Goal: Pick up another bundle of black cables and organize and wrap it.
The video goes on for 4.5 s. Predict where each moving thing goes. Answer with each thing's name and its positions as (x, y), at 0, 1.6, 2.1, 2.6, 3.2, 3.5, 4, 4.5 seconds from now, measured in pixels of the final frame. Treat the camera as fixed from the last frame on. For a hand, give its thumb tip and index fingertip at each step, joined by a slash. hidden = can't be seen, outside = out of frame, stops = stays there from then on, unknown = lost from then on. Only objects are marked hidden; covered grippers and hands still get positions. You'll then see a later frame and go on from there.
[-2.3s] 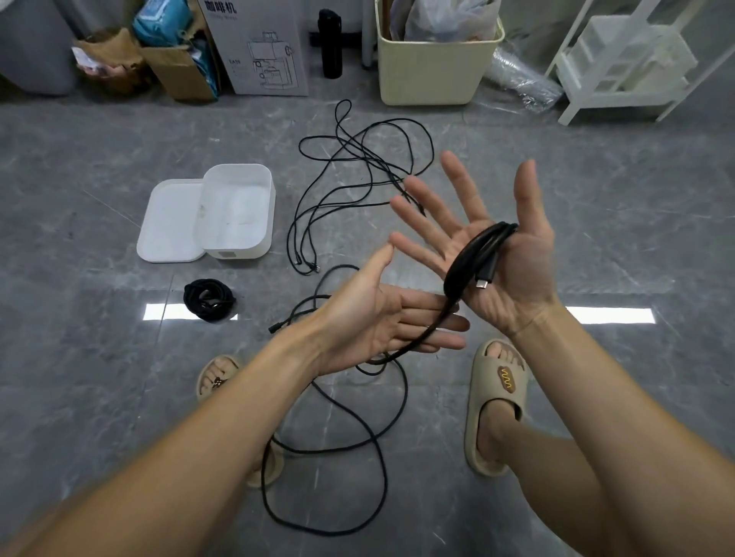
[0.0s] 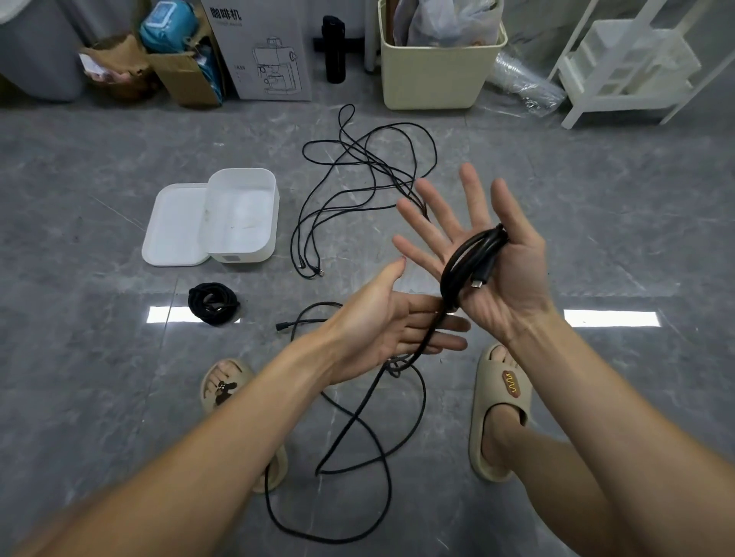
thick black cable: (469, 264) (445, 335) (467, 320) (479, 263) (448, 296) (434, 329) (447, 327) (472, 276)
left hand: (403, 255)/(439, 309) (427, 272)/(407, 281) (426, 294)/(453, 293) (415, 264)/(462, 329) (421, 316)/(411, 330) (407, 288)/(404, 289) (423, 269)/(442, 289) (405, 246)/(466, 299)
right hand: (476, 188)/(445, 171) (405, 249)/(347, 361) (443, 218)/(342, 252) (502, 176)/(440, 169) (415, 231)/(386, 252) (406, 236)/(352, 342) (418, 220)/(321, 310) (489, 185)/(411, 183)

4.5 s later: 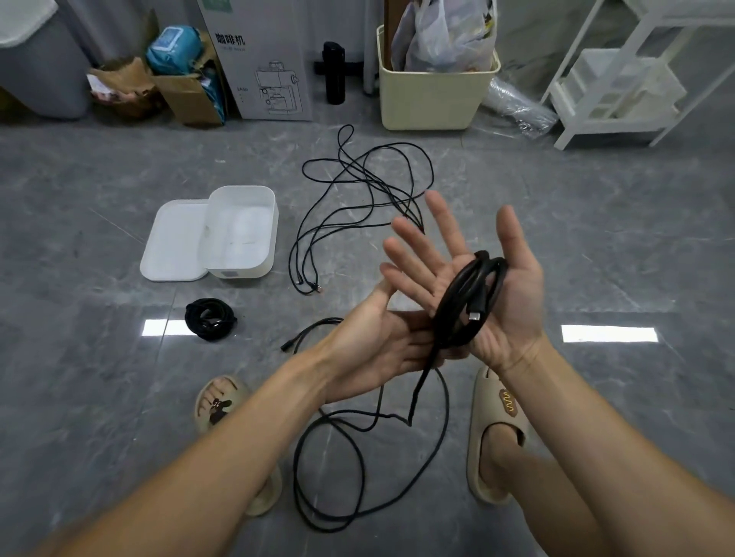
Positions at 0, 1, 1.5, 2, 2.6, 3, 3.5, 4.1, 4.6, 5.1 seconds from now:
thick black cable: (466, 299) (440, 336) (460, 349) (474, 300) (488, 269) (465, 308) (452, 342) (482, 293) (492, 274) (471, 285)
left hand: (401, 268)/(462, 320) (427, 324)/(408, 323) (445, 284)/(446, 287) (398, 255)/(464, 301) (395, 255)/(458, 326) (427, 284)/(441, 324) (422, 276)/(417, 298) (406, 273)/(463, 316) (405, 268)/(467, 330) (418, 277)/(439, 346)
right hand: (482, 211)/(407, 208) (419, 248)/(362, 339) (422, 239)/(327, 322) (473, 213)/(401, 213) (527, 190)/(481, 172) (427, 252)/(409, 273) (416, 247)/(331, 342) (490, 209)/(430, 200) (528, 191)/(473, 180) (472, 206)/(429, 204)

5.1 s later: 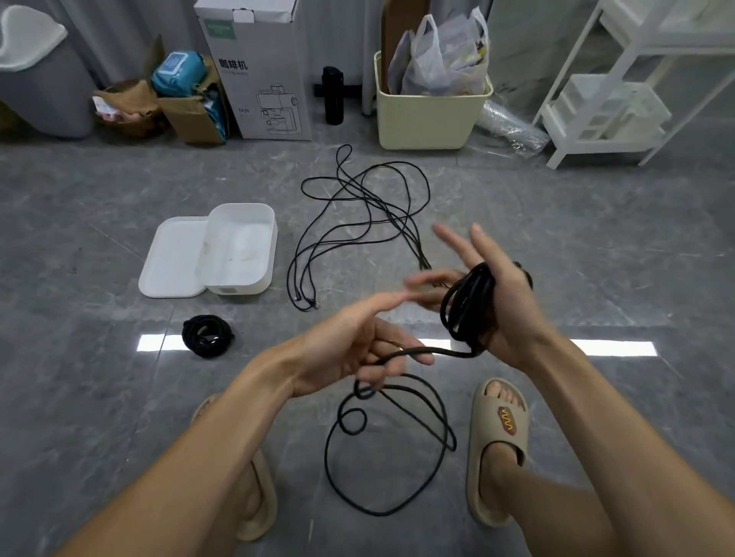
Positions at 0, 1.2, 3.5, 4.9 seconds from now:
thick black cable: (466, 306) (485, 308) (496, 315) (455, 299)
left hand: (415, 299)/(436, 366) (393, 273)/(451, 326) (421, 318)/(454, 332) (403, 346)/(404, 360)
right hand: (466, 229)/(425, 226) (489, 223)/(424, 210) (462, 250)/(396, 219) (399, 312)/(390, 250)

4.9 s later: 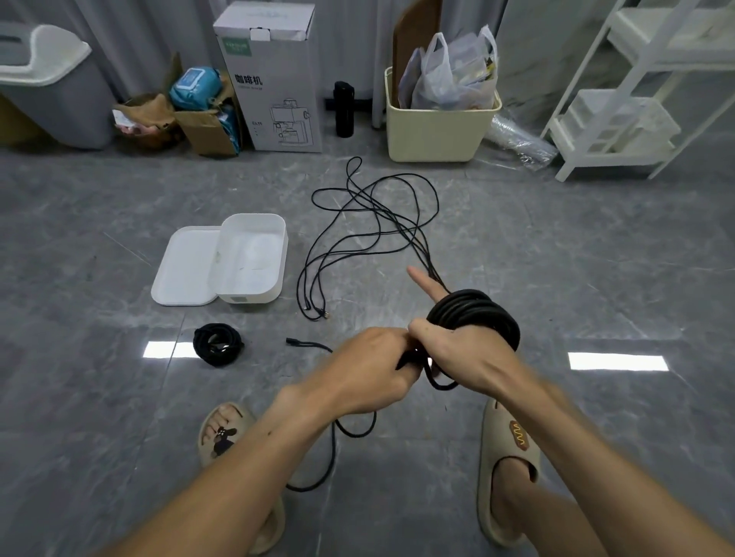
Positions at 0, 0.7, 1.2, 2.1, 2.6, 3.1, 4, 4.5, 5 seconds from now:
thick black cable: (471, 312) (483, 327) (488, 317) (513, 305) (486, 362) (480, 332) (476, 338) (466, 375) (488, 316)
left hand: (418, 359)/(420, 372) (373, 333)/(385, 311) (394, 358)/(387, 330) (412, 277)/(408, 257) (422, 296)/(418, 244) (431, 282)/(448, 288) (431, 308)/(458, 338) unknown
right hand: (414, 324)/(406, 262) (459, 284)/(442, 284) (475, 266)/(468, 267) (527, 250)/(497, 214) (449, 276)/(405, 268) (431, 294)/(390, 325) (435, 314)/(393, 311) (426, 317)/(379, 259) (486, 272)/(478, 211)

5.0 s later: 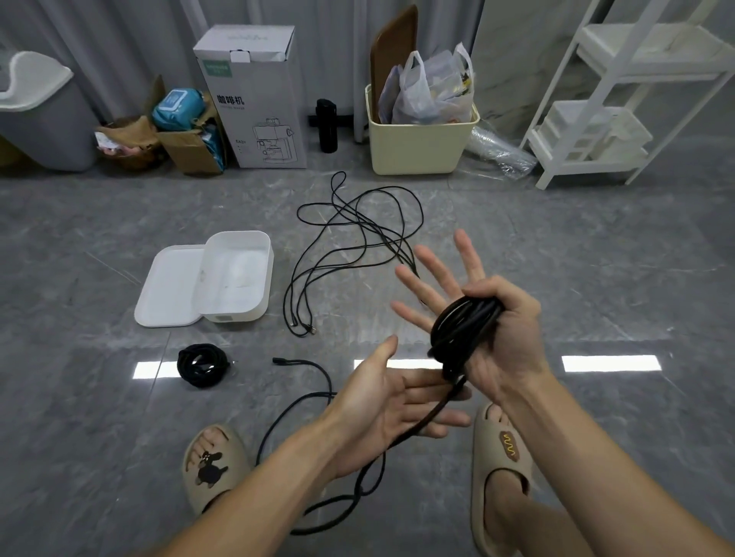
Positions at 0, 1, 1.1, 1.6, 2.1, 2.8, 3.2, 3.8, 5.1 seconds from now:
thick black cable: (462, 331) (447, 397) (438, 397) (444, 382) (483, 325) (467, 325) (468, 319) (445, 398) (477, 312)
left hand: (399, 337)/(449, 383) (413, 351)/(388, 378) (413, 338)/(388, 374) (390, 295)/(435, 340) (396, 311)/(464, 372) (426, 374)/(434, 385) (406, 384)/(404, 355) (381, 308)/(364, 318) (387, 301)/(451, 367)
right hand: (456, 287)/(448, 227) (381, 332)/(367, 424) (377, 332)/(357, 456) (399, 351)/(318, 350) (491, 259)/(457, 211) (475, 269)/(495, 220) (409, 320)/(392, 283) (375, 340)/(366, 451) (486, 248)/(465, 209)

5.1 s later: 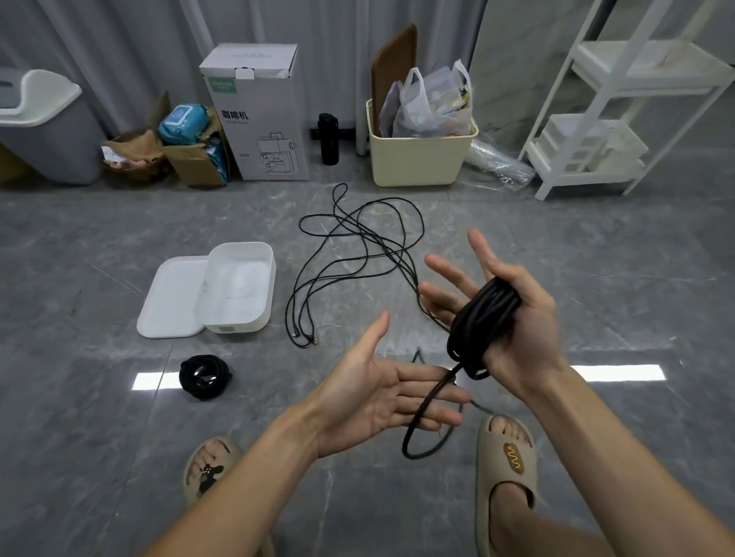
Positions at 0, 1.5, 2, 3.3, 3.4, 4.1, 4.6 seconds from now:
thick black cable: (480, 324) (452, 387) (495, 376) (439, 397) (444, 393) (464, 356) (476, 334)
left hand: (391, 313)/(455, 379) (384, 300)/(454, 334) (373, 297)/(453, 344) (405, 361)/(385, 331) (415, 352)/(388, 325) (389, 302)/(450, 334) (391, 307)/(449, 367)
right hand: (488, 261)/(467, 223) (408, 376)/(342, 423) (483, 281)/(420, 249) (381, 328)/(363, 427) (388, 325)/(357, 433) unknown

